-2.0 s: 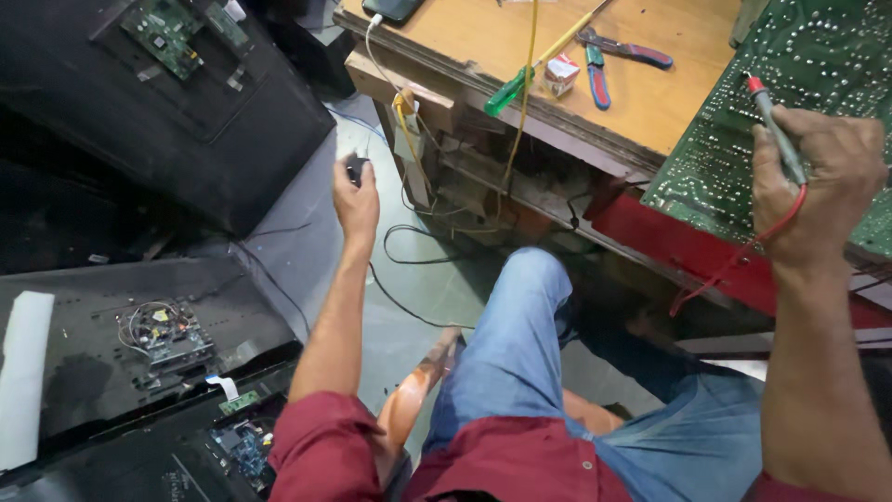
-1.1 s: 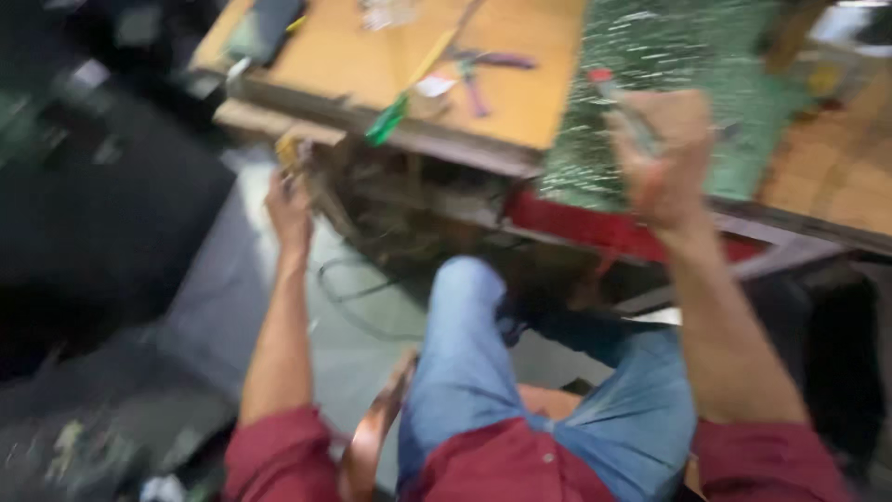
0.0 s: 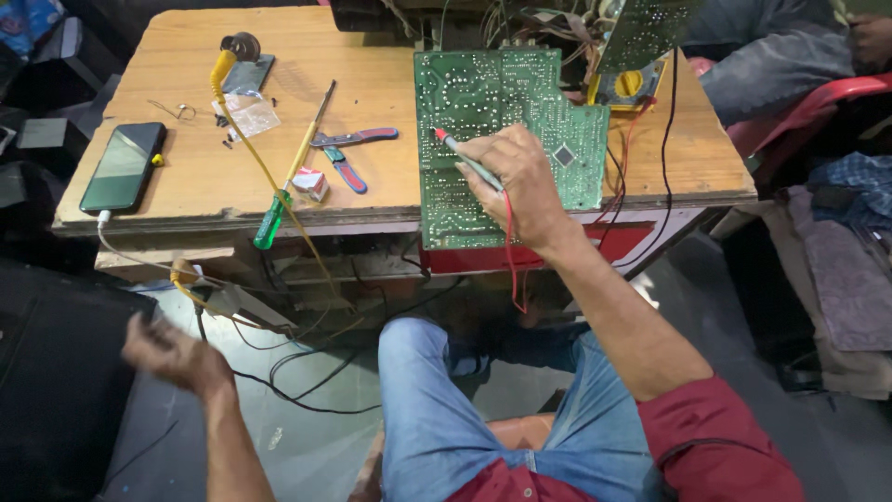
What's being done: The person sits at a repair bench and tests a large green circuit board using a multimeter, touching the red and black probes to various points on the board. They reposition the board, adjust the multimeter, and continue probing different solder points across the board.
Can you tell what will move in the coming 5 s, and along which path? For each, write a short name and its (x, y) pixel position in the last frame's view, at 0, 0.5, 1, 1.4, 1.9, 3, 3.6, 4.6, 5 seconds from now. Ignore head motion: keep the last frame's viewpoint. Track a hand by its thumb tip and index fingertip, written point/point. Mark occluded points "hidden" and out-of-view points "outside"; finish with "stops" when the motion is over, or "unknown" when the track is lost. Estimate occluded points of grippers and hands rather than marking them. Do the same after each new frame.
red-tipped multimeter probe: (470, 159) (472, 160) (471, 161) (470, 161) (472, 164) (469, 166) (460, 169) (497, 198) (490, 205)
left hand: (166, 329)/(144, 318) (363, 176)/(366, 163) (413, 140)/(417, 128) (412, 147)/(417, 125) (411, 156)/(418, 127) (406, 157)/(418, 139) stops
right hand: (462, 171)/(457, 149) (464, 169)/(461, 151) (464, 171)/(460, 152) (463, 171)/(459, 150) (465, 172)/(461, 151) (463, 176)/(460, 155) (452, 179)/(449, 156) (486, 199)/(489, 181) (478, 200)/(479, 188)

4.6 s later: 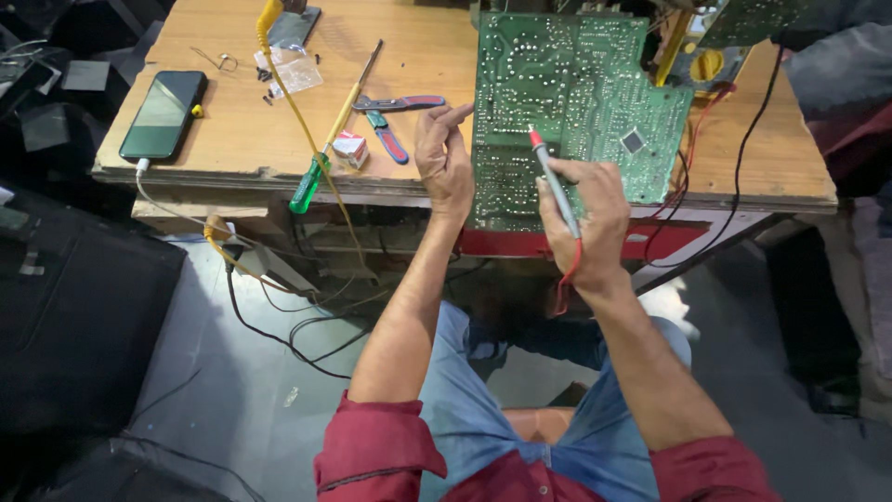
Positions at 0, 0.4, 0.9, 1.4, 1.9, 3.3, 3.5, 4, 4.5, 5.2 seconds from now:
red-tipped multimeter probe: (553, 183) (545, 190) (534, 178) (540, 169) (528, 148) (522, 148) (523, 148) (524, 122) (516, 102) (517, 103)
right hand: (541, 183)/(548, 163) (531, 183)/(536, 170) (522, 175)/(525, 157) (526, 165)/(529, 149) (514, 148)/(517, 129) (511, 152)/(512, 128) (511, 153)/(513, 128) (510, 124)/(512, 102) (500, 106)/(503, 79) (504, 107)/(507, 77)

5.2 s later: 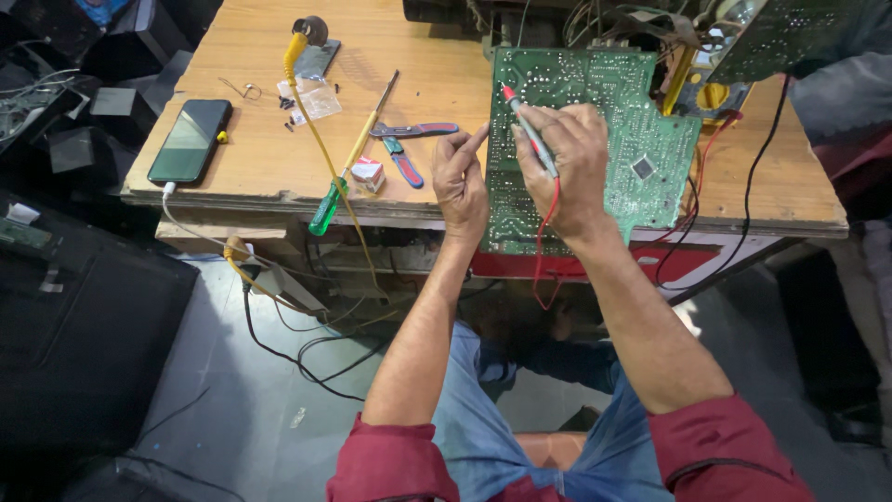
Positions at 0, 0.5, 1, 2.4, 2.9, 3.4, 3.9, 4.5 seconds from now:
red-tipped multimeter probe: (530, 131) (540, 131) (542, 131) (536, 122) (571, 137) (570, 132) (569, 132) (601, 172)
right hand: (517, 135)/(520, 107) (525, 133)/(529, 109) (526, 133)/(530, 108) (519, 126)/(524, 96) (556, 135)/(560, 109) (556, 131)/(560, 105) (556, 135)/(559, 106) (587, 167)/(594, 154)

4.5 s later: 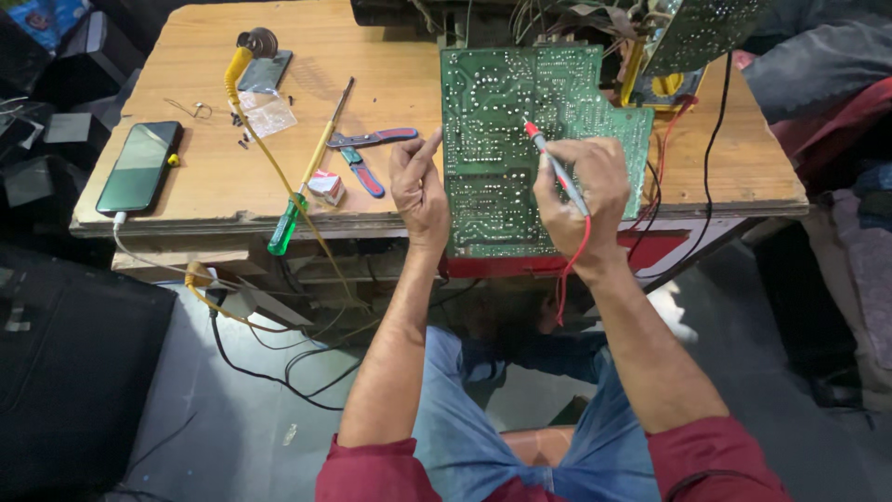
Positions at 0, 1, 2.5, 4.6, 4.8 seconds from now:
red-tipped multimeter probe: (557, 167) (558, 148) (566, 153) hidden (841, 252)
right hand: (545, 163)/(548, 150) (544, 147)/(549, 130) (552, 148)/(558, 131) (864, 68)/outside (748, 252)/(776, 236)

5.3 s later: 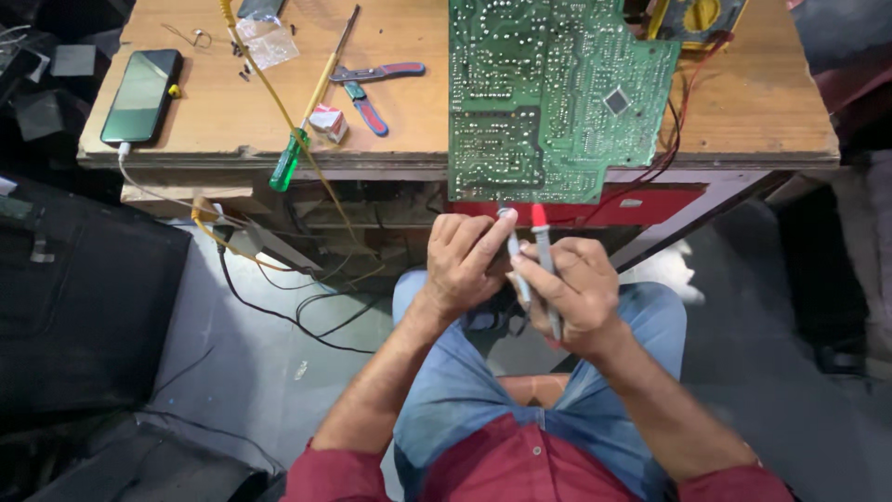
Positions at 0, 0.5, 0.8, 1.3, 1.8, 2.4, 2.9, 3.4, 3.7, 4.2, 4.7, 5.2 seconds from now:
red-tipped multimeter probe: (546, 265) (605, 244) (590, 241) (600, 235) (595, 220) (593, 218) (594, 213) (592, 201) (582, 174) (573, 165) (570, 162) (571, 156)
black-tipped multimeter probe: (516, 259) (407, 220) (412, 216) (473, 234) (499, 218) stops
left hand: (515, 254)/(514, 214) (427, 197)/(422, 171) (433, 195)/(428, 174) (494, 207)/(485, 186) (517, 195)/(510, 168) stops
right hand: (520, 279)/(517, 260) (591, 246)/(611, 216) (579, 233)/(585, 220) (587, 230)/(595, 216) (584, 224)/(595, 206) (581, 221)/(591, 203) (584, 216)/(593, 197) (580, 203)/(589, 184) (570, 179)/(578, 157) (563, 171)/(567, 149) (560, 171)/(565, 144) (561, 166)/(566, 141)

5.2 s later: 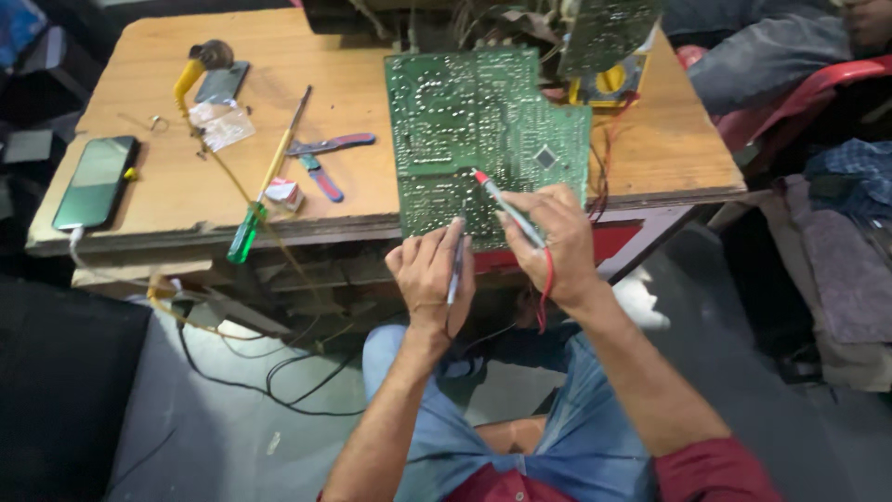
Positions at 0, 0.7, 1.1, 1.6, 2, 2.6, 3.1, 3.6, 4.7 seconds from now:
red-tipped multimeter probe: (510, 209) (502, 210) (503, 207) (503, 208) (526, 208) (533, 218) (566, 223) (584, 268) (475, 357)
black-tipped multimeter probe: (457, 266) (458, 265) (457, 266) (457, 266) (459, 266) (487, 270) (556, 337) (503, 413) (470, 377)
left hand: (465, 241)/(460, 218) (466, 242)/(459, 218) (466, 239)/(460, 217) (467, 241)/(460, 219) (467, 241)/(459, 217) (476, 239)/(467, 212) (559, 360)/(564, 334) (517, 413)/(499, 406) (481, 399)/(466, 390)
right hand: (503, 219)/(503, 196) (496, 219)/(494, 198) (497, 216)/(494, 193) (496, 215)/(495, 193) (519, 210)/(519, 196) (528, 220)/(529, 211) (572, 234)/(566, 222) (584, 270)/(582, 266) (469, 371)/(460, 361)

